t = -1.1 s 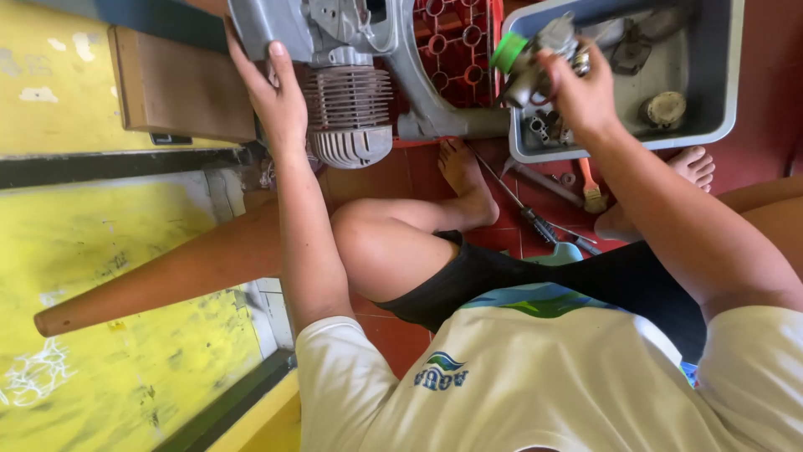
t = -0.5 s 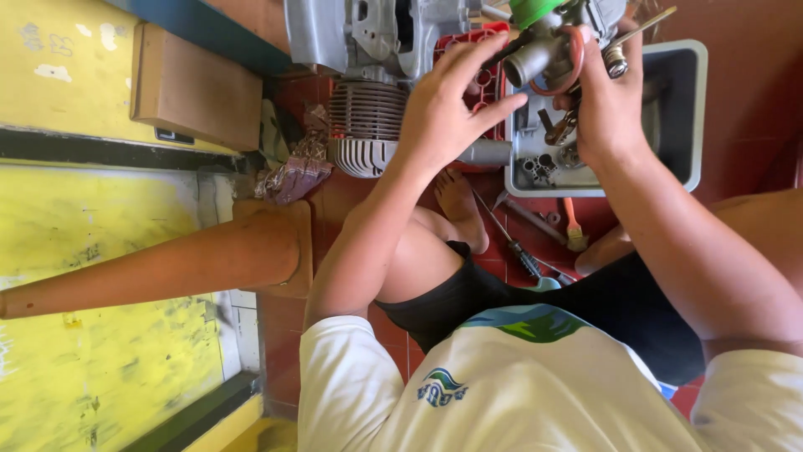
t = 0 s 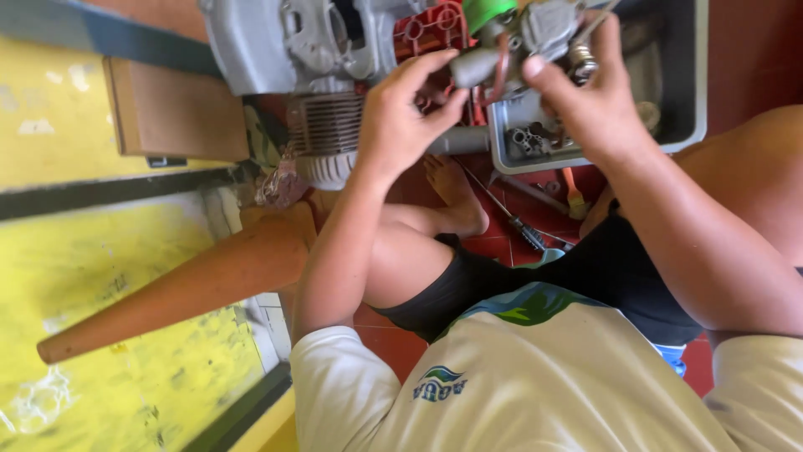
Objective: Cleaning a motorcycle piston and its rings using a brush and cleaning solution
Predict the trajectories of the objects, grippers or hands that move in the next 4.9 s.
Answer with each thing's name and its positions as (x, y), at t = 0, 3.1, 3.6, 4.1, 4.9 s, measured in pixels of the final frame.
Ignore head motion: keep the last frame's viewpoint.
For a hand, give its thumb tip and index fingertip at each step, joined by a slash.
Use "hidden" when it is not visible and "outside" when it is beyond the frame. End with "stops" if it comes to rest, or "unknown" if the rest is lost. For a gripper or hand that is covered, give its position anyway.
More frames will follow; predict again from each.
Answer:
carburetor with green ring: (524, 44) outside outside (550, 1) (537, 21)
folding hex key multi-tool: (582, 59) (548, 5) (575, 2) outside (603, 19)
left hand: (464, 95)/(458, 59) (272, 6)/(235, 9) (305, 35)/(280, 36) unknown
right hand: (531, 60)/(562, 30) outside unknown

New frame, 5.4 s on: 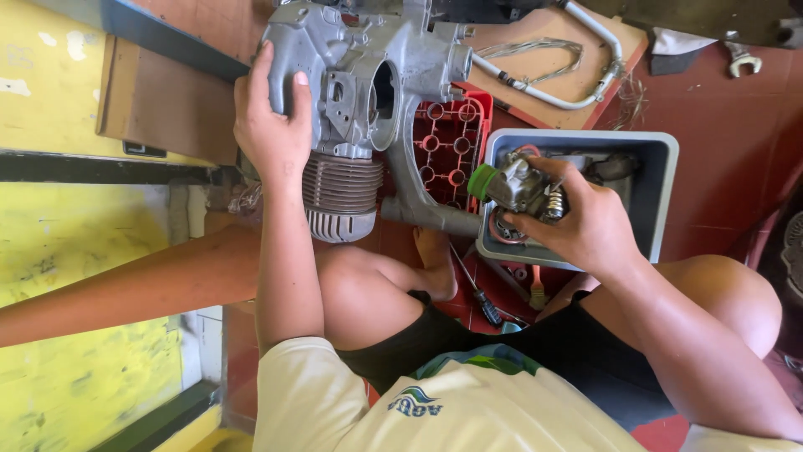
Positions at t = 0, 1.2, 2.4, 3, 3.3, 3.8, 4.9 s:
carburetor with green ring: (512, 187) (449, 192) (494, 236) (489, 243) (483, 241) (470, 240) (444, 195)
folding hex key multi-tool: (553, 201) (505, 205) (561, 252) (540, 250) (523, 243) (509, 242) (637, 211)
left hand: (297, 77)/(269, 48) (438, 219)/(421, 135) (490, 290)/(484, 226) (475, 274)/(468, 200) (464, 252)/(451, 195) (455, 237)/(442, 193) (457, 203)/(433, 155)
right hand: (512, 222)/(538, 163) (452, 223)/(480, 172) (523, 276)/(541, 202) (497, 271)/(510, 216) (491, 267)/(502, 218) (481, 276)/(490, 214) (591, 190)/(611, 179)

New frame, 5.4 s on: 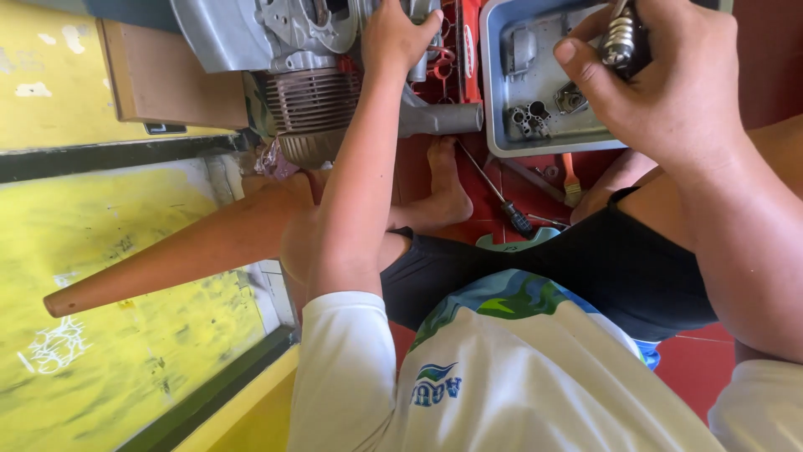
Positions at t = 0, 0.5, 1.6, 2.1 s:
carburetor with green ring: (417, 53) (412, 43) (418, 26) (411, 26)
folding hex key multi-tool: (621, 40) (605, 71) (560, 92) (558, 92)
left hand: (438, 13)/outside (424, 3)/outside outside outside
right hand: (572, 47)/(593, 37) (554, 77)/(571, 21) (518, 106)/(531, 50) (516, 106)/(530, 53)

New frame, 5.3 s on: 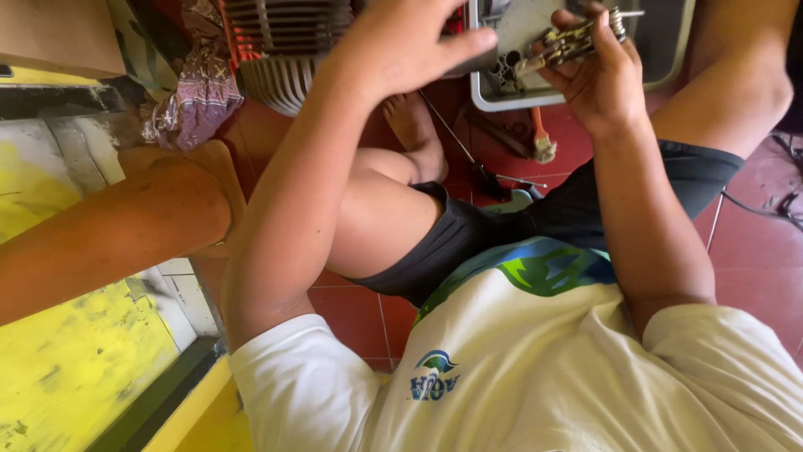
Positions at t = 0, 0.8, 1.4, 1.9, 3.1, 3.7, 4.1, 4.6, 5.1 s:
folding hex key multi-tool: (575, 40) outside outside (550, 12) (570, 19) outside stops
left hand: (493, 40)/(472, 11) (506, 36)/(476, 33) (492, 40)/(472, 46) unknown
right hand: (601, 19)/(585, 10) (551, 11)/outside (551, 11)/outside (586, 26)/(572, 34) (563, 67)/(585, 73) outside (537, 24)/outside outside outside

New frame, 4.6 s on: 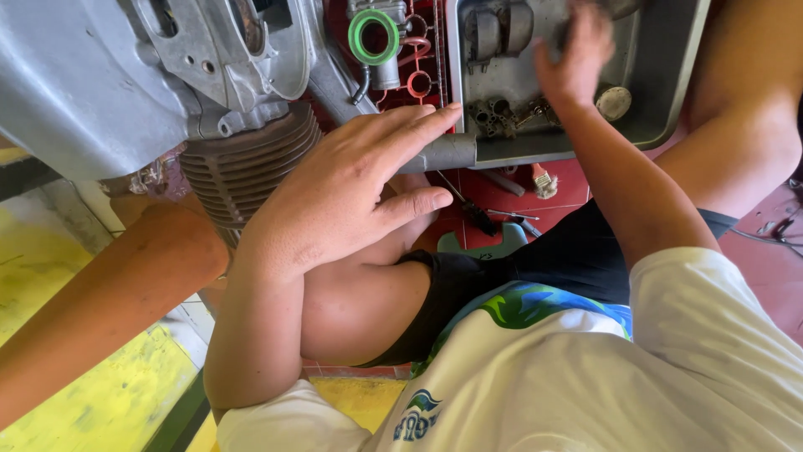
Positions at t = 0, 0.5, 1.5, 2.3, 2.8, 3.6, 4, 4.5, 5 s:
curved dark grey metal part: (622, 6) (639, 5) (564, 19) (544, 35) (546, 36) (552, 23) (551, 23) (544, 35) (542, 57)
dark square metal cover: (583, 43) (583, 43) hidden (578, 69) (584, 67) (602, 62) (602, 62) (602, 62) (593, 75)
right hand: (544, 41)/(574, 5) outside (554, 33)/outside (564, 77)/(587, 35) (539, 64)/(560, 8) (490, 71)/(490, 14) (484, 64)/(502, 3) (513, 53)/(560, 19) (566, 68)/(576, 51)

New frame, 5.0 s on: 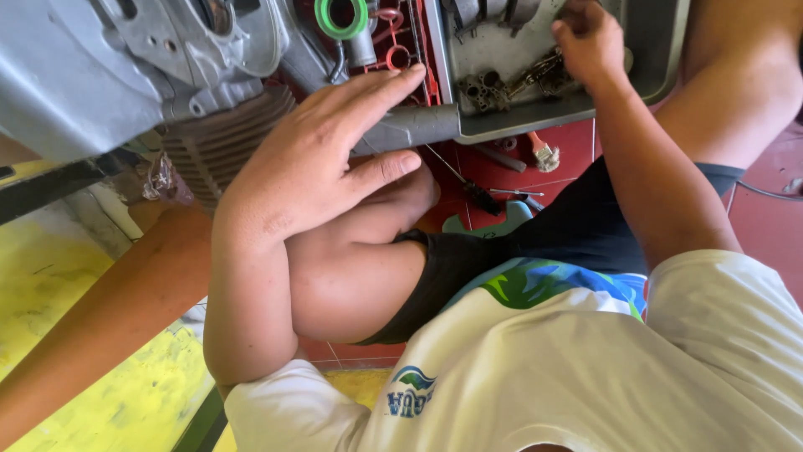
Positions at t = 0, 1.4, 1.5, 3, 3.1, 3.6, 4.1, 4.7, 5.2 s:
motorcycle piston: (625, 60) (525, 161) (514, 178) hidden (346, 331) (523, 136) (668, 36) (605, 16) (634, 64)
orange-handled brush: (542, 152) hidden hidden (529, 130) (546, 111) outside outside outside outside
left hand: (411, 161)/(420, 71) (493, 232)/(519, 134) (504, 236)/(540, 143) unknown
right hand: (556, 26)/(566, 6) (551, 132)/(503, 130) (542, 139)/(495, 137) (543, 137)/(551, 125) (562, 120)/(573, 99) outside outside (779, 118)/(789, 74) (780, 108)/outside

